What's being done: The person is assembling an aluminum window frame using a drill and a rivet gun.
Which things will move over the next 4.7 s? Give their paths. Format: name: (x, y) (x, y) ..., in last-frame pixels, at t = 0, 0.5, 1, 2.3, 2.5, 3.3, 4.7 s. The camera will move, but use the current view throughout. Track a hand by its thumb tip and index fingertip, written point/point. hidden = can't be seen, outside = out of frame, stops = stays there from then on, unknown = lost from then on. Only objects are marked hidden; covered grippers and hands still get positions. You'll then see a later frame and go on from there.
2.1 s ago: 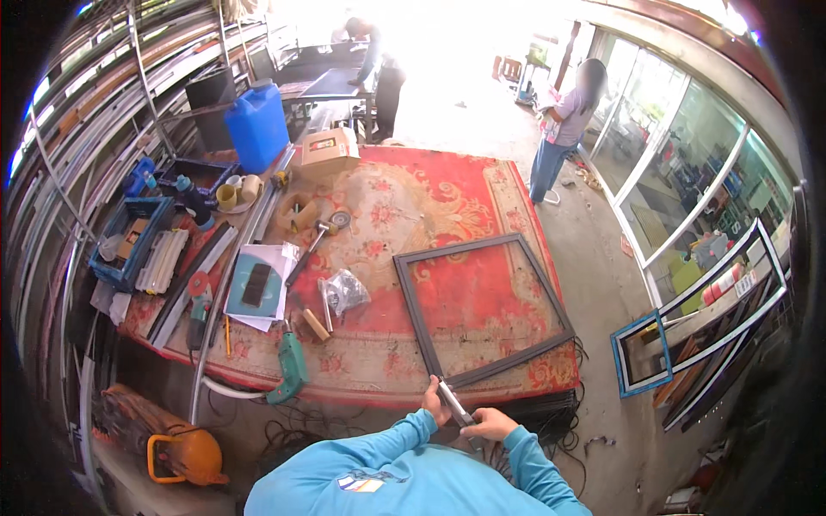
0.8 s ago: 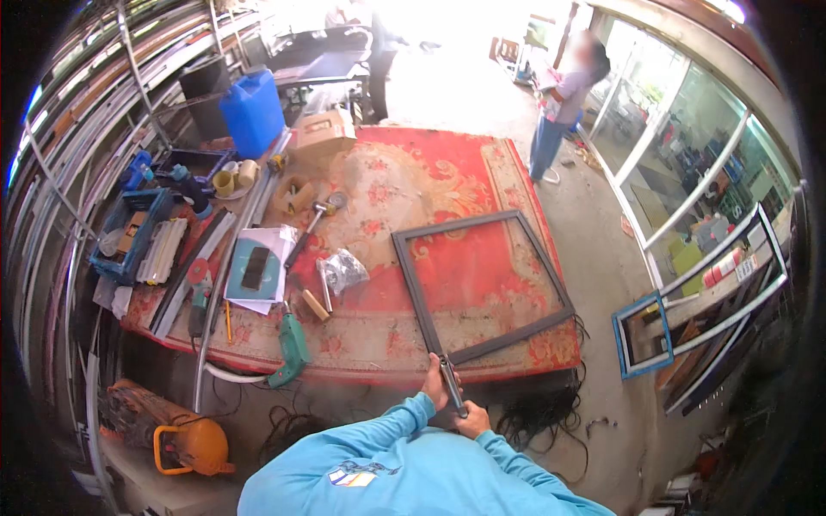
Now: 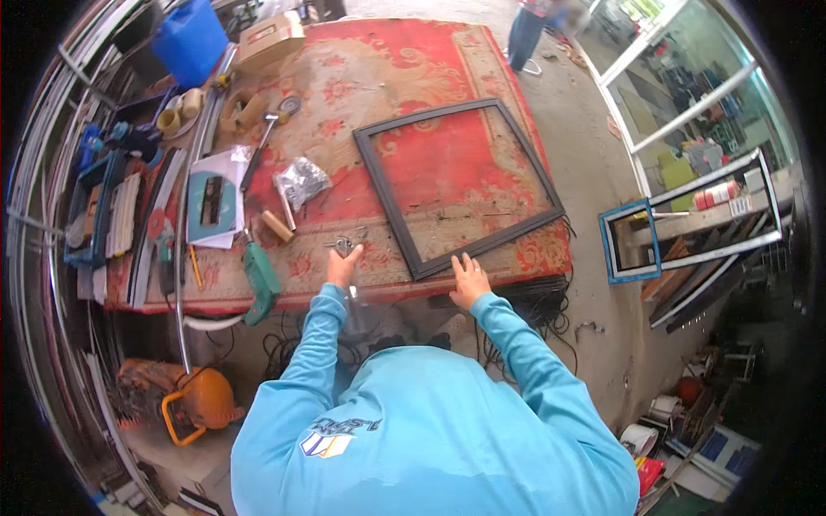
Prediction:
metal hand rivet gun: (348, 277) (333, 248) (338, 281) stops
dark aluminum window frame with blue film: (457, 184) (464, 200) (491, 183) (516, 274) (519, 278) (521, 288) (523, 171)
left hand: (356, 245)/(348, 248) (355, 247)/(332, 235) (343, 157)/(339, 149) (322, 109)/(359, 116) (323, 119)/(353, 125) (304, 122)/(344, 120) outside
right hand: (450, 290)/(455, 262) (464, 287)/(458, 267) (587, 226)/(590, 206) (643, 389)/(623, 363) (634, 388)/(618, 373) (586, 402)/(602, 350) (536, 264)/(548, 269)

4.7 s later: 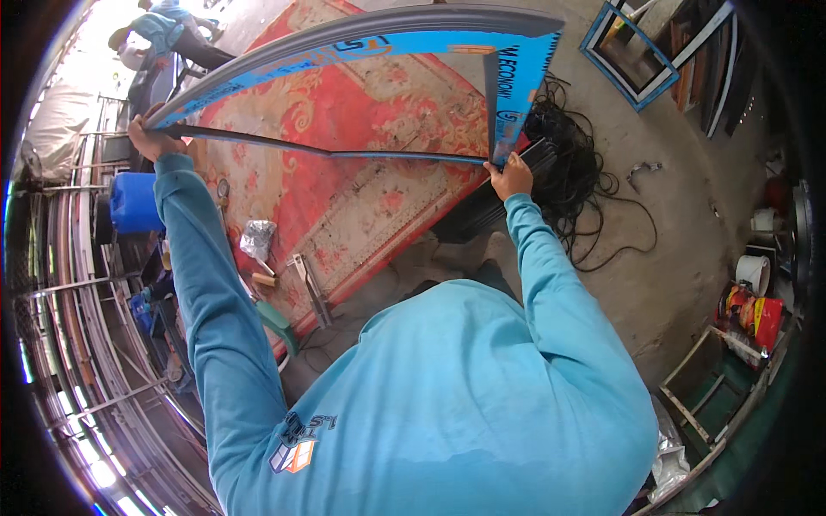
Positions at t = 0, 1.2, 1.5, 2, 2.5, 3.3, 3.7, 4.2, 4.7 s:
dark aluminum window frame with blue film: (374, 101) (428, 95) (560, 174) (667, 280) (698, 277) (692, 137) (640, 67) (618, 52) (621, 51)
left hand: (137, 121)/(160, 101) (151, 115)/(176, 95) (251, 10)/(305, 22) (728, 215)/(716, 198) (758, 264)/(755, 250) (609, 165)/(598, 170) (626, 232)/(619, 241) (695, 204)/(691, 212) (692, 181)/(688, 190)
right hand: (486, 162)/(507, 156) (646, 156)/(616, 142) (724, 308)/(702, 280) (739, 385)/(754, 368) (716, 335)/(717, 335) (727, 157)/(728, 156) (665, 63)/(666, 64) (637, 45)/(635, 46) (648, 45)/(648, 39)

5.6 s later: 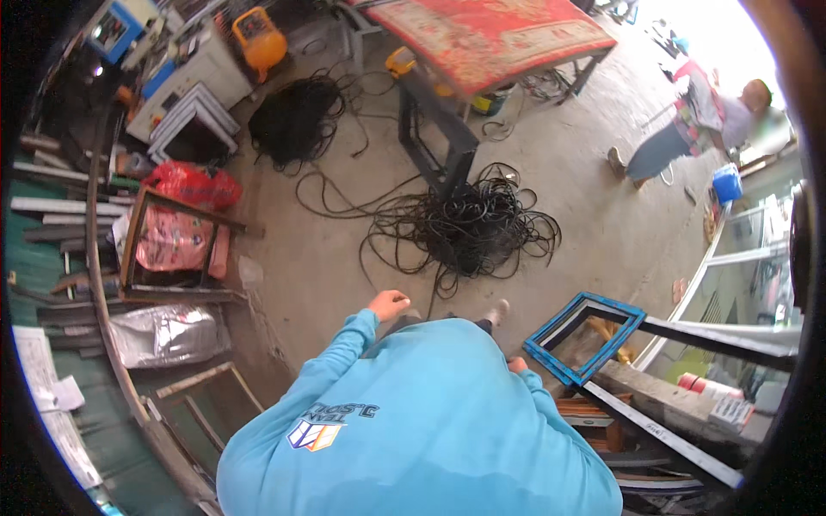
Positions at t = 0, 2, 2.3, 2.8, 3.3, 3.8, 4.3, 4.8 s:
left hand: (410, 300)/(405, 297) (245, 187)/(244, 186) (254, 184)/(255, 190) (304, 19)/(304, 19) (349, 15)/(361, 16) (353, 5)/(370, 9) outside outside
right hand: (502, 363)/(503, 362) (371, 173)/(377, 177) (346, 133)/(350, 135) (377, 148)/(381, 158) (413, 89)/(416, 96) (425, 145)/(432, 179) (499, 90)/(493, 93) (348, 150)/(347, 158)

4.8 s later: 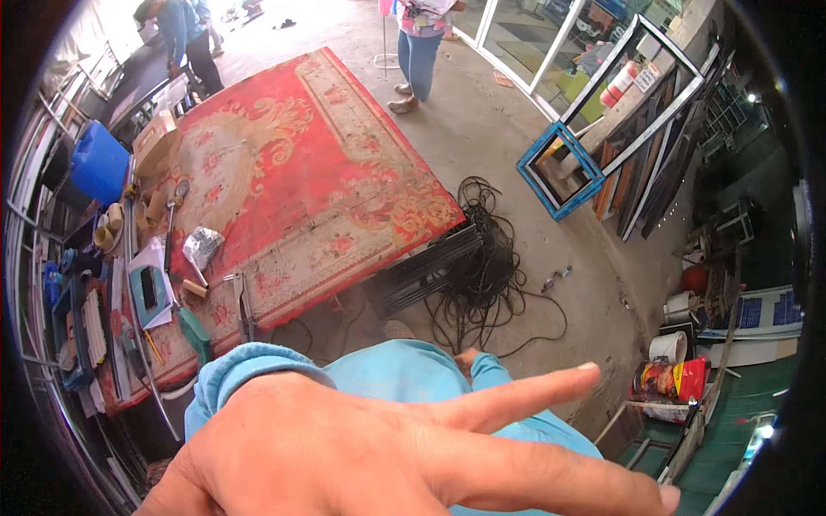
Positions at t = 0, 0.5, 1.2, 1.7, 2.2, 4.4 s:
left hand: (190, 443)/(398, 411) (212, 486)/(416, 467) (325, 512)/(474, 456) (198, 337)/(223, 271) (165, 420)/(146, 343) (90, 394)/(72, 370)
right hand: (453, 363)/(457, 364) (456, 325)/(460, 325) (606, 174)/(606, 166) (460, 366)/(462, 366) (466, 341)/(466, 340) (418, 309)/(420, 298)

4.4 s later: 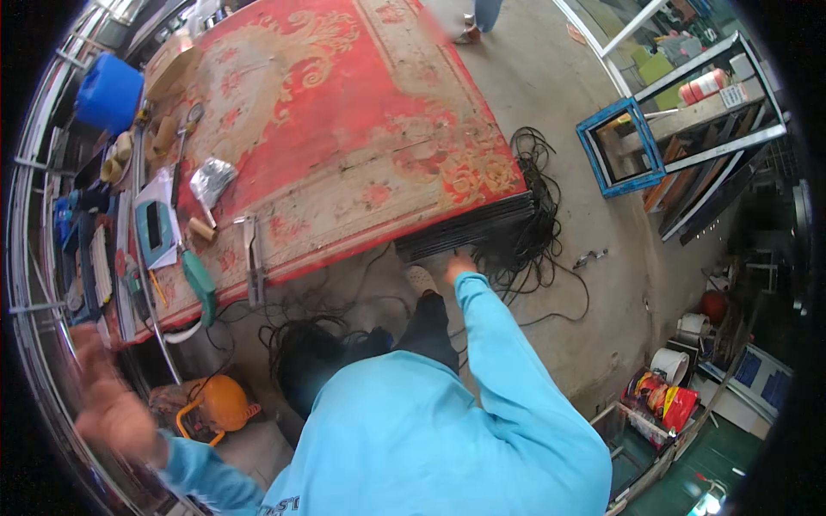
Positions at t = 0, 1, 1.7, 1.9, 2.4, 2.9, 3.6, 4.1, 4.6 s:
dark aluminum window frame with blue film: (465, 243) (471, 258) (584, 299) (661, 141) (401, 66) (380, 161) (378, 161) (309, 163) (217, 136)
left hand: (85, 408)/(64, 383) (339, 378)/(337, 376) (324, 334)/(324, 323) (332, 345)/(332, 329) (321, 312)/(348, 291) (344, 288)/(347, 277) (331, 286)/(344, 287) (269, 250)/(227, 191) unknown

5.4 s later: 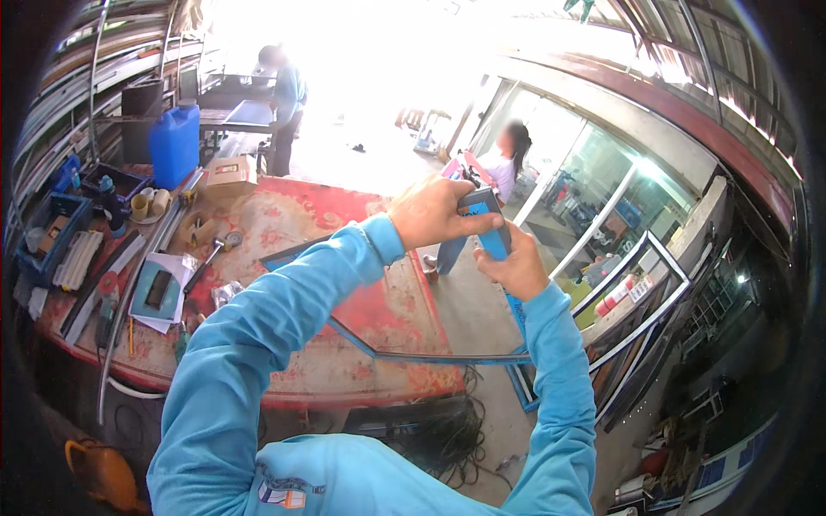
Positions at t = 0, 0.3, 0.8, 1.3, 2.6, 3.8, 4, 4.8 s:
dark aluminum window frame with blue film: (413, 286) (421, 288) (423, 293) (435, 313) (456, 308) (418, 273) (396, 271) (391, 314)
left hand: (497, 226)/(468, 214) (500, 212)/(472, 208) (478, 139)/(468, 195) (466, 182)/(453, 196) (362, 148)/(360, 178) (398, 127)/(411, 159) (385, 142)/(412, 168) (404, 177)/(408, 221)
right hand: (479, 252)/(484, 232) (478, 249)/(484, 231) (483, 232)/(483, 216) (471, 243)/(470, 228) (537, 245)/(528, 233) (443, 207)/(456, 172) (456, 205)/(458, 188) (453, 246)/(447, 220)

